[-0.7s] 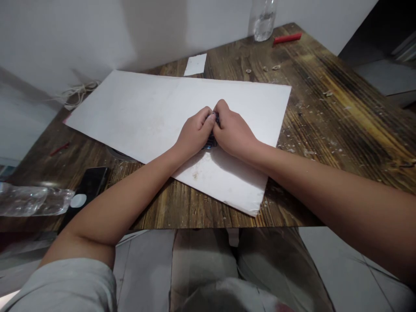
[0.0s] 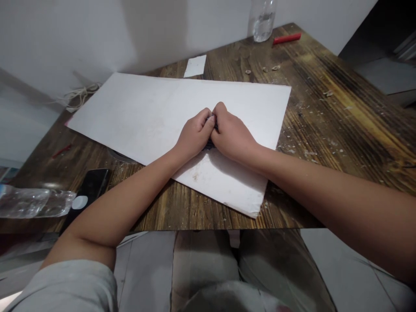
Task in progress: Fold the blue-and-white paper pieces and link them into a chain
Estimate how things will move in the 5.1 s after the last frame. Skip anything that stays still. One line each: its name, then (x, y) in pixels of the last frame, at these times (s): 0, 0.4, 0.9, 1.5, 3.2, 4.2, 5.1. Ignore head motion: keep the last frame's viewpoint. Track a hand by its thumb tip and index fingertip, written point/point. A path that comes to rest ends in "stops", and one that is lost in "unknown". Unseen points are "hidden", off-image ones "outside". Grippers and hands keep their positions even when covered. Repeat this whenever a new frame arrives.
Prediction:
bunch of blue-and-white paper pieces: (213, 127) (212, 126) (211, 123) (209, 120) (205, 114) (201, 112) (201, 112)
left hand: (219, 115)/(212, 128) (219, 112)/(209, 127) (215, 108)/(211, 123) (212, 105)/(212, 119) (209, 104)/(207, 115) (204, 101)/(203, 114) (204, 102)/(202, 114)
right hand: (206, 123)/(212, 124) (213, 120)/(215, 119) (210, 111)/(216, 116) (211, 109)/(213, 114) unknown

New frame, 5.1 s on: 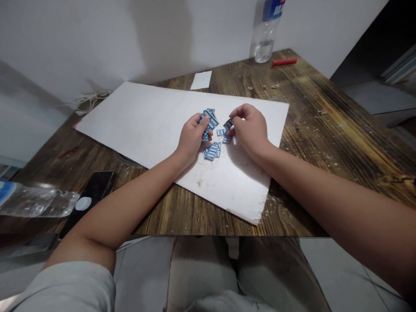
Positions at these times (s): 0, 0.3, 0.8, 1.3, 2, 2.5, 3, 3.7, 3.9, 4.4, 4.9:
blue-and-white paper piece: hidden hidden hidden hidden hidden hidden hidden (217, 115) (223, 110) stops
left hand: (211, 114)/(209, 124) (212, 114)/(210, 125) (212, 115)/(210, 124) (212, 116)/(211, 125) (215, 116)/(213, 126) (218, 118)/(214, 127) stops

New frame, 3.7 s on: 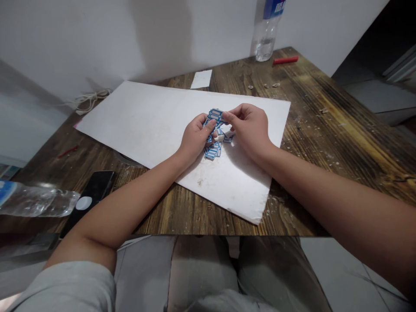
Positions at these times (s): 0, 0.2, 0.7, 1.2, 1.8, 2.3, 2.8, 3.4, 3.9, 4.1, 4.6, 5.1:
blue-and-white paper piece: (217, 114) (224, 109) (225, 109) (226, 110) hidden hidden hidden hidden hidden hidden hidden hidden
right hand: (224, 114)/(227, 118) (228, 109)/(232, 115) (229, 108)/(233, 112) (236, 111)/(234, 109) (236, 118)/(231, 115) (214, 123)/(224, 119) (218, 120)/(225, 120) (219, 117)/(226, 120) stops

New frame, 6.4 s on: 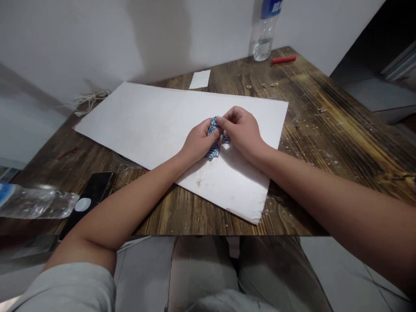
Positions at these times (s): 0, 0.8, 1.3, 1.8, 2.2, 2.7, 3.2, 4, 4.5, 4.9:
left hand: (222, 128)/(221, 130) (221, 131)/(220, 133) (220, 131)/(220, 134) (220, 131)/(221, 134) (220, 132)/(221, 135) (219, 132)/(220, 136) (218, 134)/(220, 136) stops

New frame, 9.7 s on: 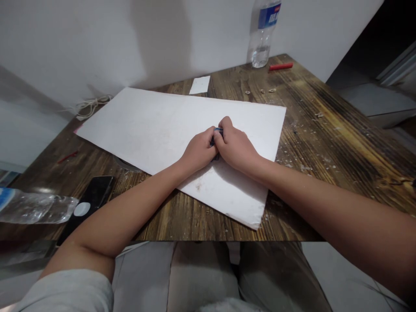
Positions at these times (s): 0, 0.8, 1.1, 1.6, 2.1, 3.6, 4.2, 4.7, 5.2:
right hand: (214, 132)/(217, 134) (215, 137)/(215, 137) (215, 138)/(216, 137) (215, 139)/(217, 136) stops

